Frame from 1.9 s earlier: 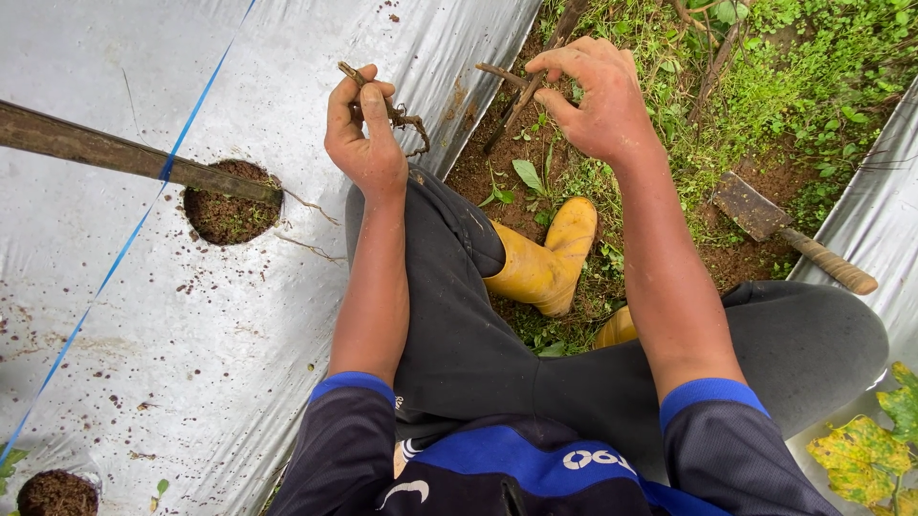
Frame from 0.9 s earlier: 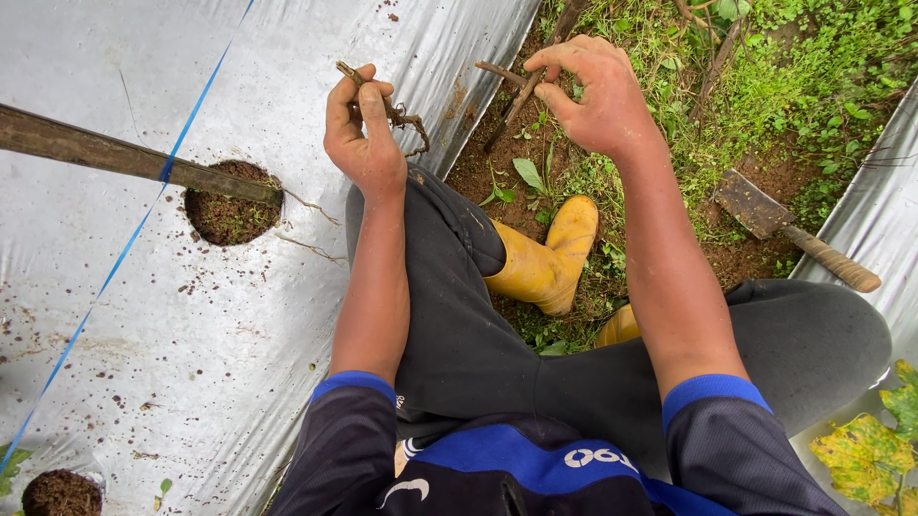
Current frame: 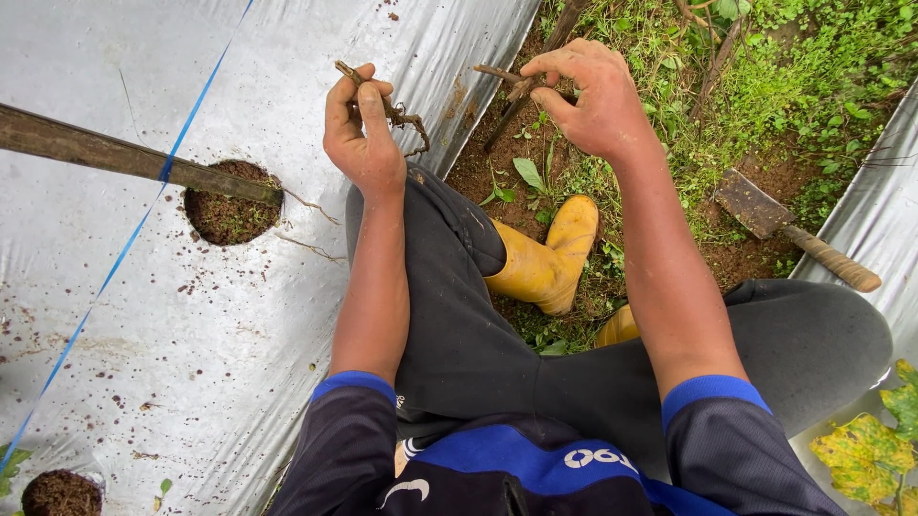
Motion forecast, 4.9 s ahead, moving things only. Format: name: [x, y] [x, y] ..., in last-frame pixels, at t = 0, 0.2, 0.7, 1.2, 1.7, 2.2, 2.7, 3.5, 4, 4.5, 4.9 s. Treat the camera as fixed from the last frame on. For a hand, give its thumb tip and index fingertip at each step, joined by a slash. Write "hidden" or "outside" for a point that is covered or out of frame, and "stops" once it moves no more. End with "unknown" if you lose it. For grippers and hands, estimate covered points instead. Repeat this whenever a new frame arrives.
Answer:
right hand: [538, 91]/[527, 74] [536, 90]/[526, 74] [534, 84]/[525, 77] [532, 90]/[521, 88] [531, 89]/[523, 86] [539, 88]/[529, 79] [539, 84]/[528, 78] [539, 88]/[531, 77] [555, 81]/[529, 69] [550, 81]/[527, 69] [546, 84]/[527, 69]

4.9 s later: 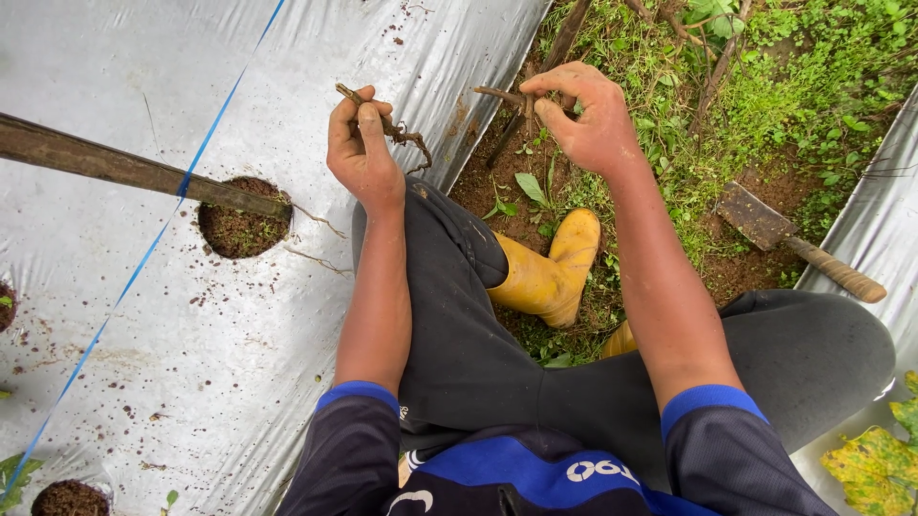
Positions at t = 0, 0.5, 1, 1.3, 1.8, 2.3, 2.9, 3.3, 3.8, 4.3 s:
gnarled dark plant root: [393, 130] [395, 131] [396, 138] [384, 157] [372, 271] [396, 287] [477, 263] [494, 212] [517, 196] [508, 211]
left hand: [366, 111]/[369, 97] [366, 112]/[371, 97] [369, 117]/[372, 100] [345, 142]/[353, 123] [249, 236]/[264, 224] [274, 250]/[300, 232] [451, 198]/[479, 196] [525, 227]/[512, 185] [508, 202]/[513, 201] [501, 210]/[516, 240]
right hand: [543, 102]/[524, 89] [589, 91]/[582, 79] [564, 154]/[546, 153] [493, 199]/[488, 174] [448, 271]/[428, 249] [468, 290]/[467, 282] [541, 261]/[546, 250] [554, 223]/[557, 202] [540, 207]/[541, 178] [532, 195]/[530, 184]

